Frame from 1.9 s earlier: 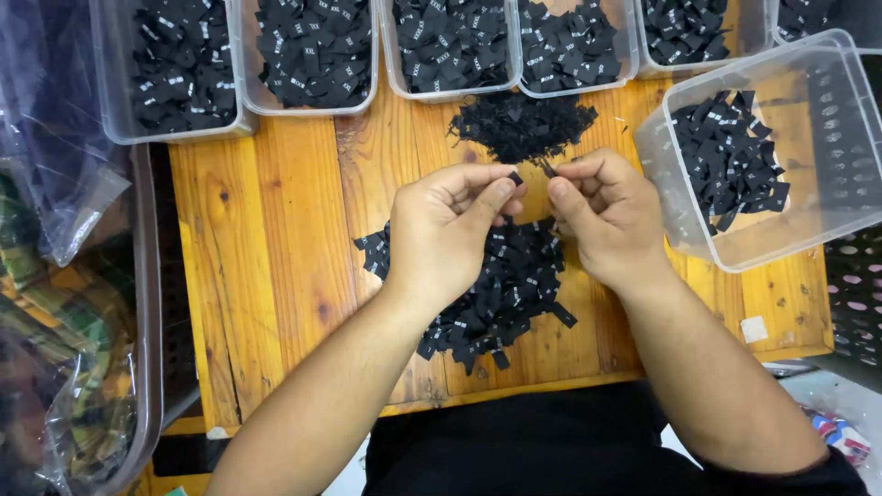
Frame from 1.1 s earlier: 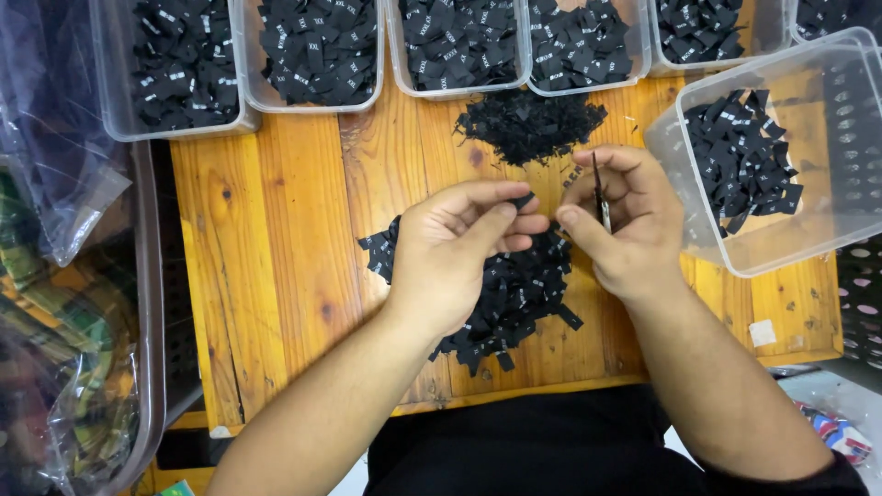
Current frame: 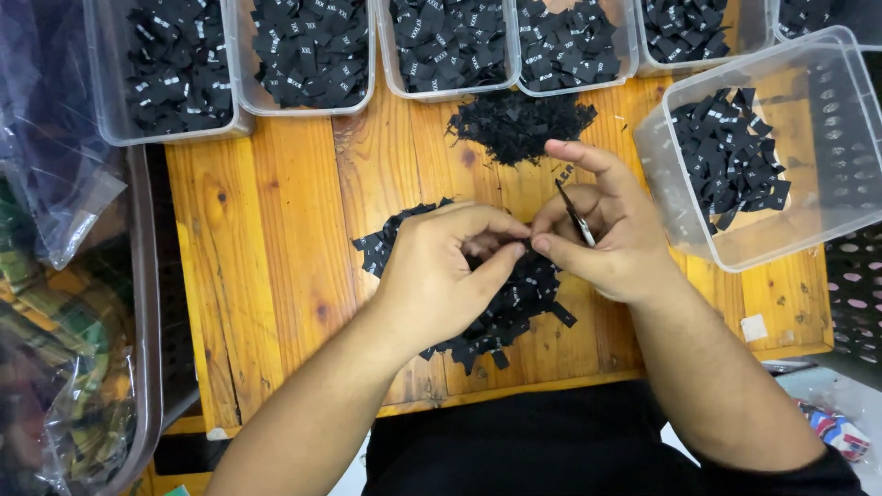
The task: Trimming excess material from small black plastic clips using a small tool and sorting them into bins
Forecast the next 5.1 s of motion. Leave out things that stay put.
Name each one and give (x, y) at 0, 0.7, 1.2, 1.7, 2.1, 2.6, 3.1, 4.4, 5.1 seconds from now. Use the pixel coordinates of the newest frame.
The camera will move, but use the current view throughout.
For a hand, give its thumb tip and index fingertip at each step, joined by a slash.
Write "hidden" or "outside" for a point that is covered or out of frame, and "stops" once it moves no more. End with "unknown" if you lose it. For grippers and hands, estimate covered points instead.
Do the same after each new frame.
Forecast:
small black thread snips: (577, 219) (584, 223) (566, 214) (550, 230) (549, 236) (549, 237) (549, 237) (541, 206) (545, 192)
small black fabric size label: (528, 242) (521, 227) (512, 210) (504, 209) (518, 218) (525, 222) (527, 222) (520, 197) (530, 183)
left hand: (522, 249)/(529, 238) (518, 231)/(524, 214) (500, 219)/(509, 210) (487, 205)/(498, 210) (507, 214)/(518, 216) (514, 221)/(523, 223) (515, 221)/(524, 223) (505, 194)/(517, 196) (519, 180)/(527, 185)
right hand: (535, 241)/(550, 149) (531, 233)/(537, 226) (572, 220)/(551, 194) (531, 238)/(530, 215) (543, 245)/(543, 227) (544, 247)/(545, 227) (540, 244)/(543, 228) (529, 207)/(534, 199) (534, 193)/(537, 185)

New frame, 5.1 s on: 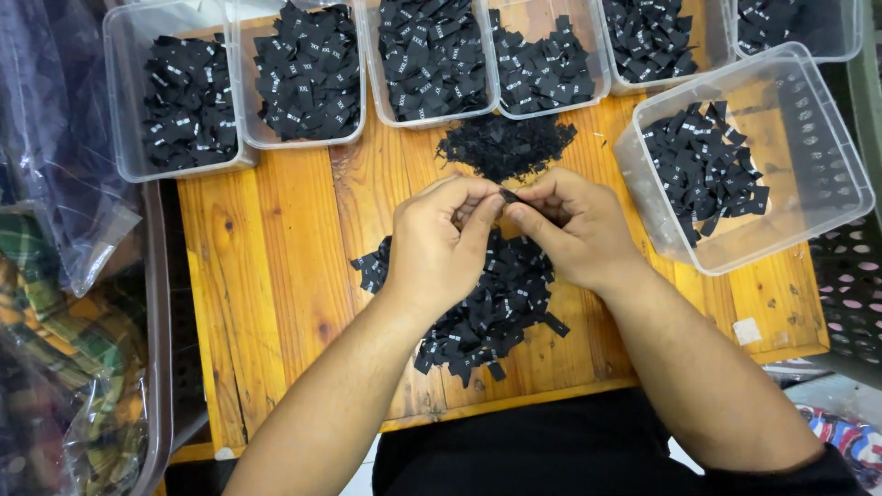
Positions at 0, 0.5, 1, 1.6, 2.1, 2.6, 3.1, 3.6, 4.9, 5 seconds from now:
small black thread snips: (525, 204) (524, 191) (520, 198) (528, 177) (564, 197) (576, 205) (577, 221) (586, 189) (566, 247) (568, 246)
small black fabric size label: (506, 196) (502, 190) (506, 192) (500, 186) (507, 198) (515, 207) (518, 220) (507, 206) hidden hidden
left hand: (495, 194)/(503, 197) (493, 191)/(503, 192) (494, 191)/(505, 194) (489, 192)/(500, 184) (493, 210)/(503, 183) (507, 219)/(509, 192) (511, 220)/(515, 213) (498, 214)/(506, 210) (474, 216)/(476, 208) (481, 220)/(486, 213)
right hand: (515, 206)/(518, 198) (526, 196)/(520, 186) (521, 204)/(518, 194) (531, 183)/(526, 170) (532, 201)/(527, 189) (527, 205)/(531, 196) (526, 214)/(532, 206) (553, 171)/(542, 190) (565, 259)/(573, 223) (564, 259)/(568, 229)

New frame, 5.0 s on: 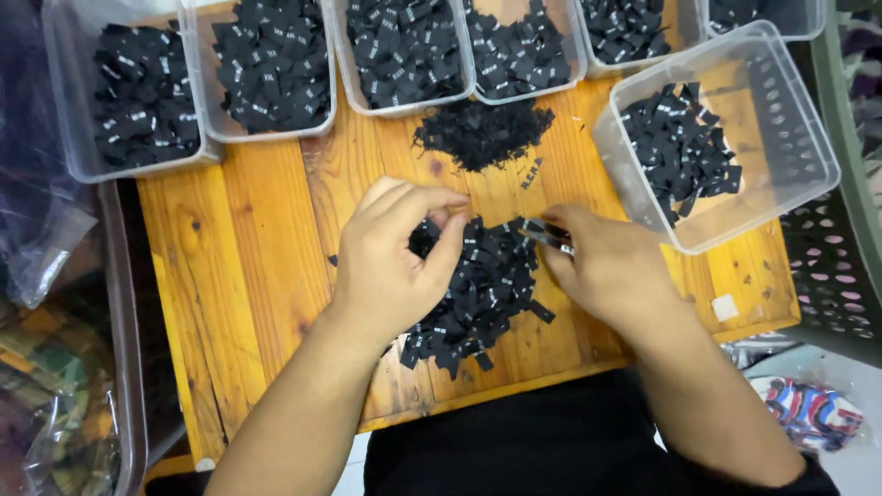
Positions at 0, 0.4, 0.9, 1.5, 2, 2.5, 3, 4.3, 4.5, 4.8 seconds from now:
small black thread snips: (550, 236) (552, 222) (548, 210) (547, 205) (563, 195) (566, 190) (544, 197) (505, 180) (482, 187) (444, 179)
small black fabric size label: (518, 225) (518, 225) (518, 225) (508, 216) (522, 195) (520, 186) (505, 201) (457, 185) (438, 200) (406, 197)
left hand: (462, 212)/(467, 205) (469, 217)/(478, 213) (470, 223)/(480, 216) (493, 280)/(494, 253) (500, 281)/(496, 247) (519, 294)/(514, 249) (515, 302)/(498, 251) (489, 303)/(461, 253) (487, 313)/(460, 248) (446, 288)/(418, 234)
right hand: (547, 248)/(549, 218) (538, 234)/(547, 215) (533, 221)/(540, 206) (525, 211)/(521, 211) (531, 196)/(527, 190) (539, 188)/(537, 181) (519, 200)/(512, 198) (481, 179)/(478, 183) (461, 192)/(463, 197) (427, 192)/(432, 196)

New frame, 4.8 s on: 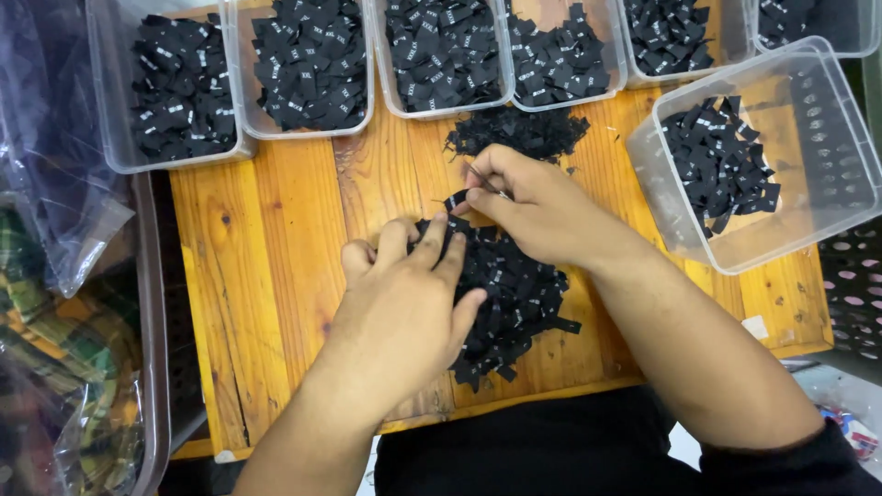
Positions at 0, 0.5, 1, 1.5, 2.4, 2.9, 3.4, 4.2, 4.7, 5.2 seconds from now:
small black thread snips: (487, 182) (540, 168) (547, 164) (551, 163) (544, 168) (550, 179) (558, 170) (560, 159) (558, 164) (565, 175)
small black fabric size label: (456, 200) (499, 176) (505, 164) (505, 166) (487, 169) (485, 176) (485, 177) (491, 171) (499, 176) (511, 192)
left hand: (484, 293)/(456, 236) (477, 272)/(459, 227) (510, 190)/(500, 137) (481, 156)/(470, 117) (476, 176)/(476, 166) (472, 171)/(477, 153) (475, 173)/(477, 156) (488, 180)/(488, 156) (498, 181)/(498, 163) (510, 201)/(510, 167)
right hand: (468, 194)/(473, 198) (519, 170)/(517, 177) (522, 165)/(521, 159) (523, 165)/(520, 168) (527, 164)/(510, 152) (501, 206)/(504, 183) (514, 177)/(512, 170) (529, 156)/(533, 167) (511, 177)/(510, 168) (509, 186)/(508, 174)

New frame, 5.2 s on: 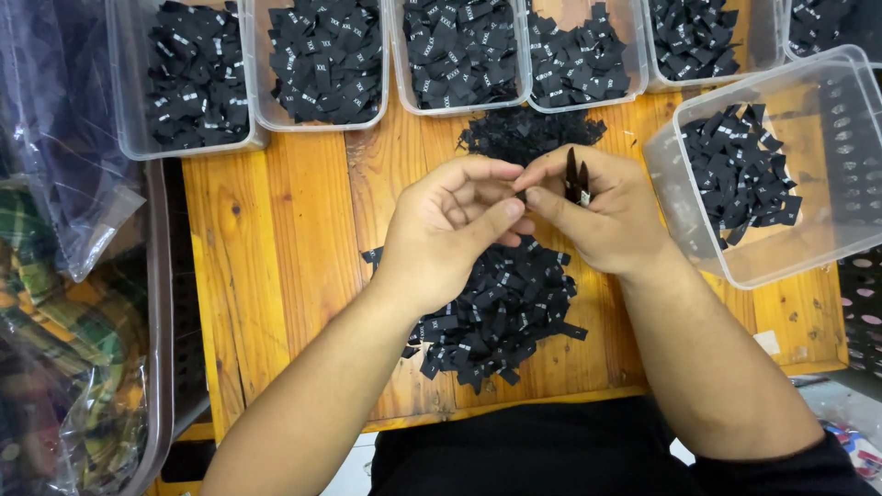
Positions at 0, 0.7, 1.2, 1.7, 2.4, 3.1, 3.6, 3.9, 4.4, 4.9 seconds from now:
small black thread snips: (577, 180) (579, 180) (575, 172) (522, 187) (522, 193) (524, 196) (525, 191) (523, 195) (523, 196) (517, 188)
small black fabric size label: (521, 196) (509, 198) (505, 181) (492, 172) (504, 182) (508, 188) (509, 183) (511, 191) (511, 190) (503, 184)
left hand: (520, 205)/(521, 170) (522, 202)/(518, 178) (504, 187)/(505, 175) (482, 175)/(489, 163) (497, 184)/(500, 169) (502, 188)/(502, 174) (496, 186)/(500, 172) (499, 191)/(501, 177) (499, 192)/(501, 178) (492, 180)/(497, 172)
right hand: (519, 189)/(519, 177) (524, 198)/(528, 188) (541, 178)/(537, 148) (521, 198)/(512, 172) (517, 202)/(512, 187) (521, 208)/(517, 190) (525, 203)/(520, 186) (522, 206)/(517, 186) (518, 206)/(513, 191) (512, 195)/(508, 187)

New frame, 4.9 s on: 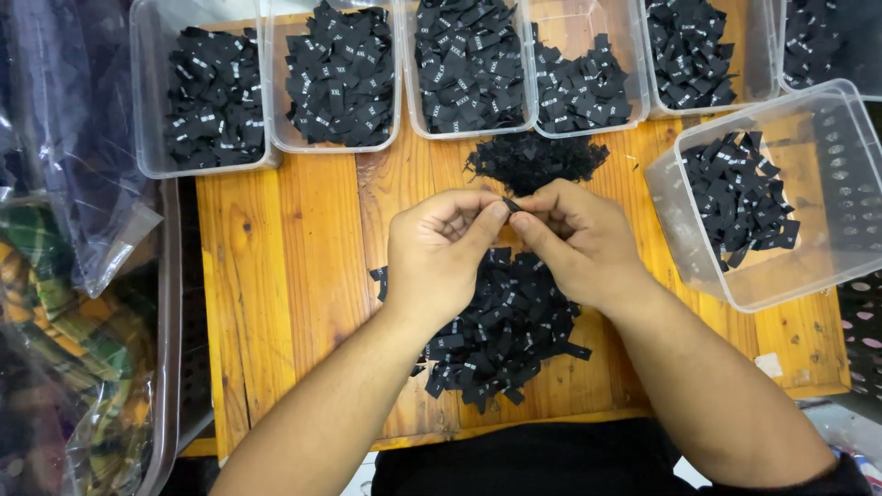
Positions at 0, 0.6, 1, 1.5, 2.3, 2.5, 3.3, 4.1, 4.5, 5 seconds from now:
small black thread snips: (521, 209) (565, 199) (568, 202) (565, 217) (572, 193) (570, 196) (543, 209) (527, 212) stops
left hand: (498, 202)/(502, 194) (497, 211)/(506, 187) (507, 214)/(513, 176) (503, 216)/(496, 163) (522, 223)/(520, 190) (513, 219)/(513, 196) (499, 207)/(503, 195) (501, 208)/(505, 197) (505, 210)/(510, 198) (508, 211)/(512, 198)
right hand: (517, 215)/(512, 208) (535, 205)/(533, 184) (530, 206)/(529, 202) (528, 215)/(525, 208) (531, 210)/(529, 204) (528, 212)/(529, 207) (526, 211)/(515, 176) (525, 223)/(524, 206) stops

